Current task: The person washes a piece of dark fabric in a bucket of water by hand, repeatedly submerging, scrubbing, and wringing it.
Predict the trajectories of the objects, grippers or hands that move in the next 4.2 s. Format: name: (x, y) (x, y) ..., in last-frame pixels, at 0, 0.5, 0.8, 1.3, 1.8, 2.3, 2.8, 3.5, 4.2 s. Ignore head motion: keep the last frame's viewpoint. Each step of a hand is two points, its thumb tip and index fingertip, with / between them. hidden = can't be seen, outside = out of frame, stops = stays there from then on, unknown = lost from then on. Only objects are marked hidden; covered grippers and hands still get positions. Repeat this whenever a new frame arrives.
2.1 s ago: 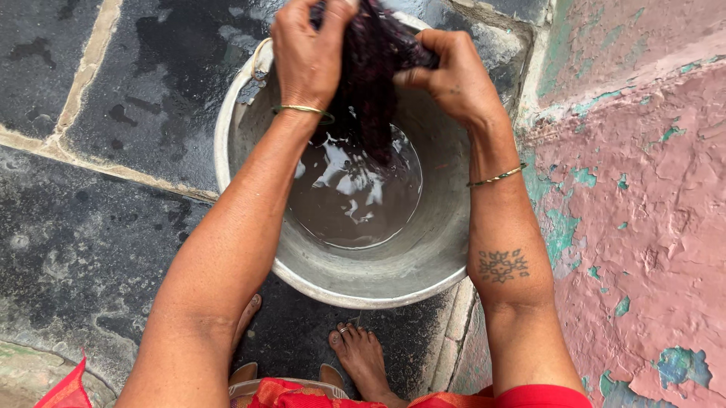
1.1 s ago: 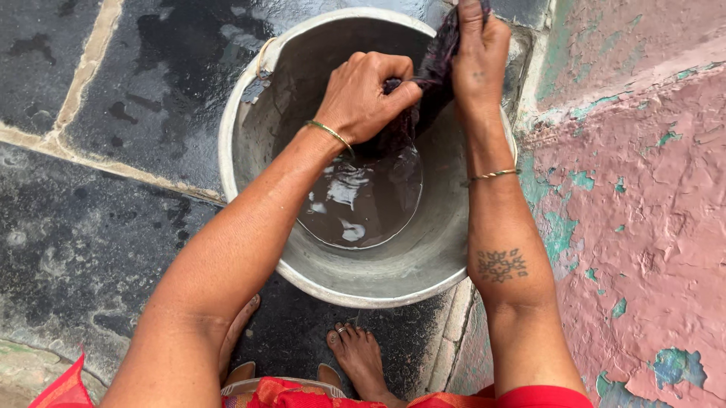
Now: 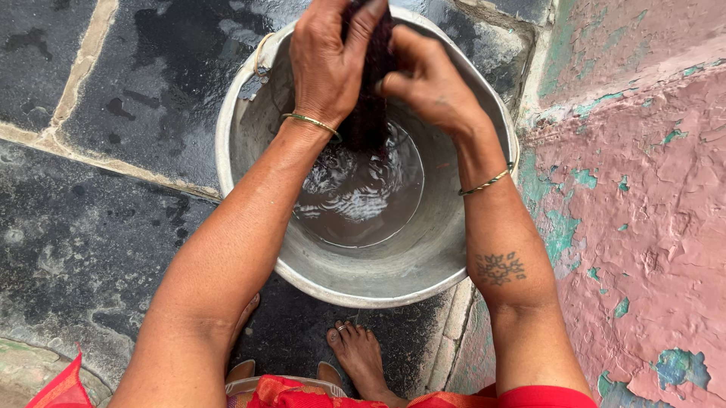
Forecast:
dark purple fabric: (371, 82) (371, 74) (396, 60) (408, 72) (380, 89) (408, 100) (389, 83) (374, 74) (356, 70)
left hand: (380, 3)/outside outside outside (385, 9)/(375, 17) (369, 24)/(372, 50) (428, 56)/(391, 57) (391, 34)/(379, 26) (355, 9)/(354, 1) outside/(317, 3)
right hand: (381, 88)/(374, 61) (415, 74)/(417, 75) (474, 7)/outside (477, 6)/(482, 4) (400, 20)/(397, 41) (454, 2)/(432, 34) (393, 30)/(412, 10) (373, 58)/(384, 48) (382, 86)/(402, 73)

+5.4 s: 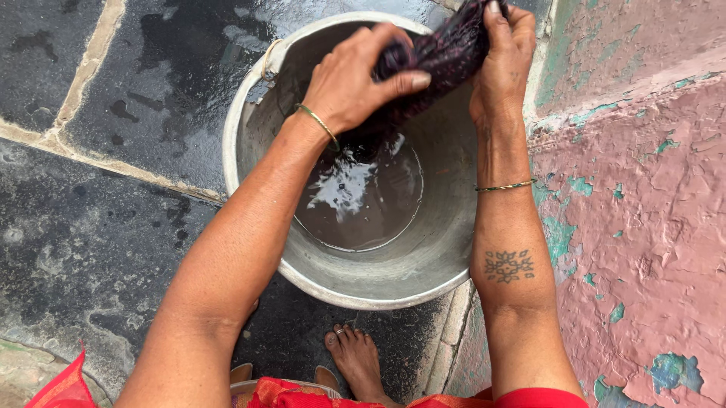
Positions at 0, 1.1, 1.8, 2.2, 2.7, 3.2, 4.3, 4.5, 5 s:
dark purple fabric: (429, 68) (415, 104) (382, 106) (359, 81) (353, 93) (418, 73) (399, 109) (409, 102) (388, 84)
left hand: (423, 73)/(400, 48) (409, 70)/(404, 66) (407, 59)/(386, 51) outside/(328, 13) outside/(291, 7) (421, 84)/(403, 49) (417, 41)/(396, 47) (434, 63)/(414, 43) (383, 16)/(364, 21)
right hand: (498, 1)/(494, 4) (456, 7)/(455, 45) (427, 17)/(414, 45) (356, 96)/(351, 84) (382, 95)/(384, 90) outside (429, 4)/(432, 44) (442, 3)/(441, 36) (403, 19)/(415, 48)

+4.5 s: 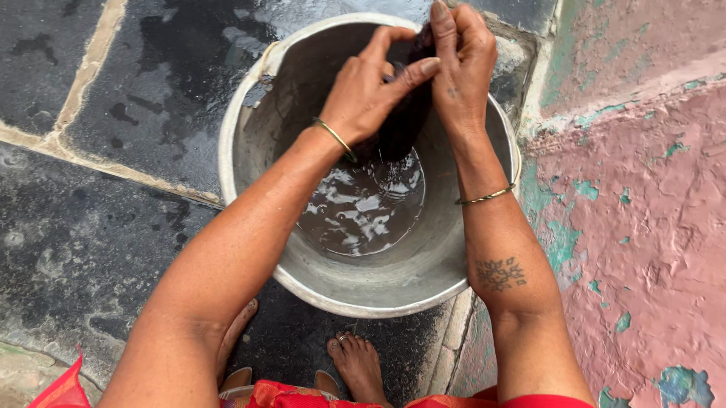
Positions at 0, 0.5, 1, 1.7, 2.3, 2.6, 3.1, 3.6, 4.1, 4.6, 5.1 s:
dark purple fabric: (406, 108) (384, 89) (360, 85) (371, 85) (387, 101) (371, 94) (362, 78) (352, 70) (359, 72) (370, 71) (362, 73)
left hand: (430, 69)/(411, 47) (378, 20)/(359, 26) outside/(331, 14) outside/(341, 31) (390, 64)/(381, 48) (374, 37)/(360, 26) (350, 3)/outside outside/(316, 0) outside outside/(293, 16) outside/(262, 15)
right hand: (439, 7)/(439, 40) (398, 24)/(411, 53) (388, 110)/(369, 79) (405, 30)/(422, 47) (397, 48)/(414, 54) (389, 82)/(390, 63) (373, 118)/(369, 95) (370, 132)/(361, 90) (414, 72)/(403, 59) (412, 69)/(429, 41) (426, 80)/(434, 67)

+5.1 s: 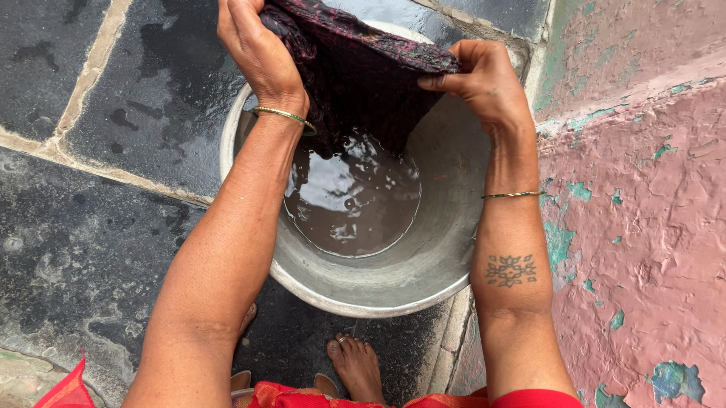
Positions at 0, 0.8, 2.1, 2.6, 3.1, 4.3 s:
dark purple fabric: (361, 77) (393, 78) (411, 107) (371, 116) (405, 98) (362, 78)
left hand: outside/(263, 20) (373, 25)/(355, 24) (409, 53)/(397, 88) (371, 25)/(371, 49) (405, 69)/(377, 81) outside/(318, 23)
right hand: (422, 84)/(431, 71) (478, 29)/(485, 2) (439, 24)/(430, 59) (401, 43)/(392, 67) (454, 21)/(425, 43) (393, 69)/(393, 69)

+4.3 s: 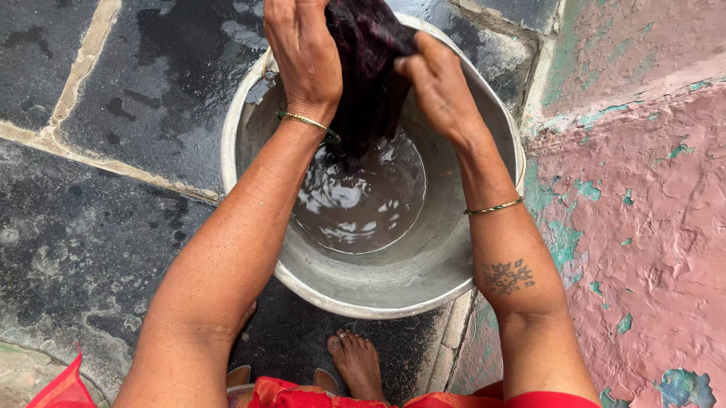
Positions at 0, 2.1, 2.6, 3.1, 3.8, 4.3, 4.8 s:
dark purple fabric: (368, 70) (370, 97) (382, 95) (395, 92) (368, 113) (403, 104) (378, 93)
right hand: (400, 60)/(399, 61) (389, 95)/(390, 72) unknown

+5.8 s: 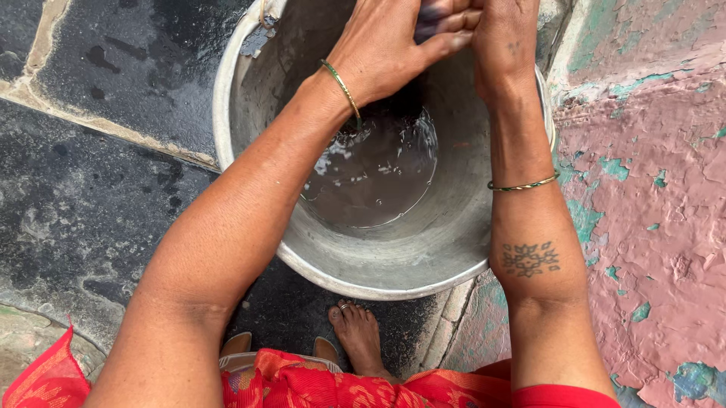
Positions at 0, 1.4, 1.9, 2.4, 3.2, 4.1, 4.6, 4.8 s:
dark purple fabric: (411, 85) (372, 140) (402, 79) (404, 69) (389, 182) (406, 58) (422, 46) (403, 80)
left hand: (455, 39)/(430, 0) (391, 95)/(390, 87) unknown
right hand: outside outside/(423, 6) (426, 57)/(416, 32) (415, 55)/(439, 43) (412, 40)/(423, 24) (421, 33)/(419, 11) (426, 58)/(449, 48) (427, 72)/(444, 71)

